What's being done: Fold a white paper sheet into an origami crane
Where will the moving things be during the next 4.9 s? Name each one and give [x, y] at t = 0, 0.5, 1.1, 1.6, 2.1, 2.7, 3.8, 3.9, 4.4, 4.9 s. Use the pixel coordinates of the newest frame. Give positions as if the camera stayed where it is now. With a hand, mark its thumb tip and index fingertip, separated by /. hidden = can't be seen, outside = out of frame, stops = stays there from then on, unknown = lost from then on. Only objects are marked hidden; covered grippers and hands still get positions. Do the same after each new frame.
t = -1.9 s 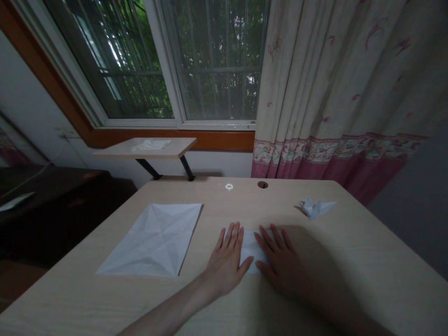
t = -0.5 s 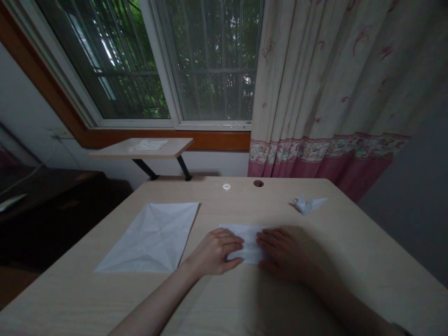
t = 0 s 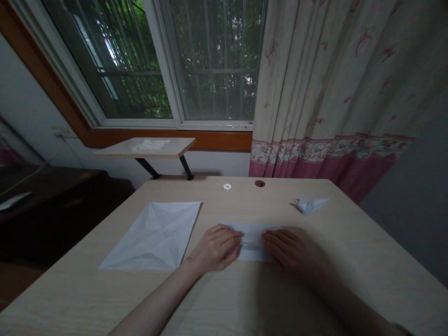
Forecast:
left hand: [237, 247]/[243, 245] [232, 241]/[241, 234] [226, 231]/[236, 225] [240, 236]/[243, 217] [246, 255]/[248, 229] unknown
right hand: [274, 249]/[259, 245] [280, 244]/[265, 236] [277, 234]/[264, 224] [262, 239]/[259, 219] [265, 241]/[259, 225] [264, 242]/[259, 226] [277, 227]/[273, 220] [277, 227]/[272, 220] [277, 226]/[270, 216] [277, 226]/[266, 215]

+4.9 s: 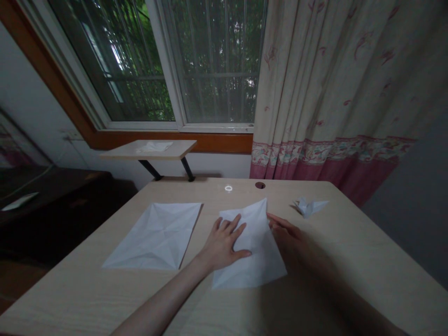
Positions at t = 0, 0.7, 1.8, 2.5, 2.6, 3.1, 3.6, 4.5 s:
white square paper sheet: [249, 245] [240, 247] [233, 250] [234, 252] [235, 254] [246, 257] [250, 247] [251, 245]
left hand: [251, 258]/[247, 226] [248, 257]/[246, 223] [220, 217]/[224, 202] [236, 235]/[244, 223] [236, 237]/[246, 226] [241, 249]/[248, 231] [245, 257]/[251, 234] [248, 253]/[253, 232]
right hand: [276, 227]/[266, 216] [265, 246]/[258, 224] [252, 267]/[248, 235] [250, 267]/[239, 255] [250, 265]/[240, 256] [258, 253]/[248, 249] [256, 256]/[257, 238] [262, 250]/[254, 231]

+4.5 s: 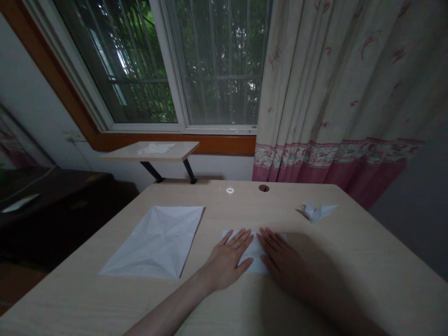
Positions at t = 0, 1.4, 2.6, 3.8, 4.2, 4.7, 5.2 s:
left hand: [253, 261]/[257, 237] [247, 277]/[251, 238] [238, 250]/[251, 244] [230, 236]/[239, 227] [236, 238]/[242, 223] [241, 244]/[243, 231] [242, 248]/[246, 237]
right hand: [266, 257]/[258, 237] [263, 278]/[259, 237] [284, 251]/[268, 243] [280, 245]/[265, 228] [273, 244]/[263, 227] [270, 246]/[261, 233] [269, 247]/[266, 235]

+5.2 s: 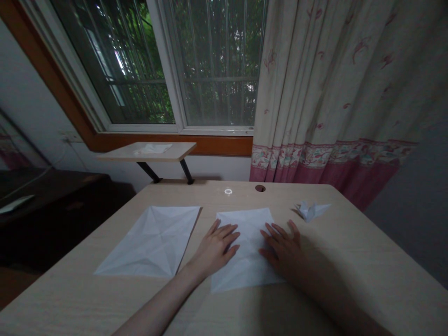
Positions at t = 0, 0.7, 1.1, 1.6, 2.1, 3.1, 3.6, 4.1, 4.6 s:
white square paper sheet: [248, 246] [251, 245] [251, 244] [251, 242] [249, 242] [249, 244] [244, 251] [243, 256] [243, 258]
left hand: [238, 247]/[242, 236] [247, 261]/[254, 246] [250, 277]/[255, 249] [249, 285]/[253, 245] [244, 256]/[242, 232] [231, 237]/[233, 217] [217, 222]/[218, 211] [216, 220]/[223, 211] [225, 226]/[233, 225]
right hand: [264, 246]/[261, 234] [267, 242]/[269, 226] [282, 235]/[270, 221] [277, 243]/[270, 218] [281, 240]/[271, 217] [280, 236]/[269, 219] [277, 245]/[264, 238] [270, 246]/[262, 245] [265, 260]/[255, 248]

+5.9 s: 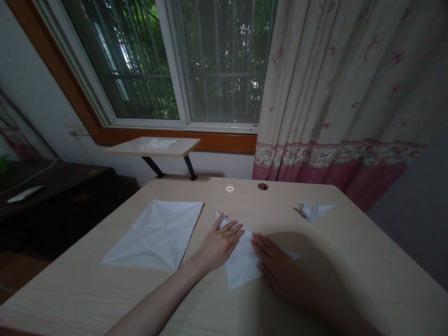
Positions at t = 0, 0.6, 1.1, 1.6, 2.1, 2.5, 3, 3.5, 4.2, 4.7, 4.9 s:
white square paper sheet: [245, 256] [250, 252] [256, 250] stops
left hand: [239, 241]/[249, 233] [238, 236]/[243, 224] [217, 229]/[228, 212] [224, 225]/[226, 215] [225, 221]/[227, 218] [217, 222]/[226, 212] [247, 246]/[253, 235] [250, 254]/[255, 238] [248, 255]/[254, 235] [249, 256]/[254, 235] [247, 257]/[250, 231]
right hand: [263, 266]/[252, 244] [266, 254]/[256, 240] [274, 247]/[258, 237] [275, 244]/[261, 235] [275, 244]/[261, 235] [275, 245]/[261, 236] [267, 253]/[257, 237] [266, 254]/[256, 235] [265, 255]/[257, 235] [264, 257]/[258, 234] [264, 259]/[259, 233]

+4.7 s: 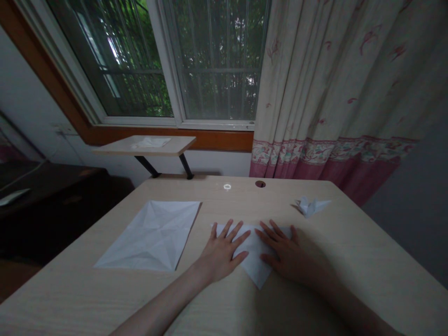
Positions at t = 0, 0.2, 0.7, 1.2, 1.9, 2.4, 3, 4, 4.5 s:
white square paper sheet: [255, 249] [254, 249] [254, 249] [255, 249] [255, 248] [255, 247] [253, 245] [254, 238] [254, 238]
left hand: [247, 254]/[252, 234] [246, 255]/[248, 230] [247, 255]/[238, 224] [243, 263]/[244, 222] [237, 258]/[242, 228] [238, 244]/[242, 232] [233, 233]/[238, 231] [221, 223]/[224, 208] [225, 228]/[231, 216]
right hand: [262, 255]/[256, 232] [262, 257]/[257, 231] [262, 258]/[260, 226] [265, 252]/[260, 225] [272, 260]/[262, 228] [271, 257]/[262, 229] [272, 249]/[265, 234] [281, 224]/[275, 217] [282, 223]/[276, 218]

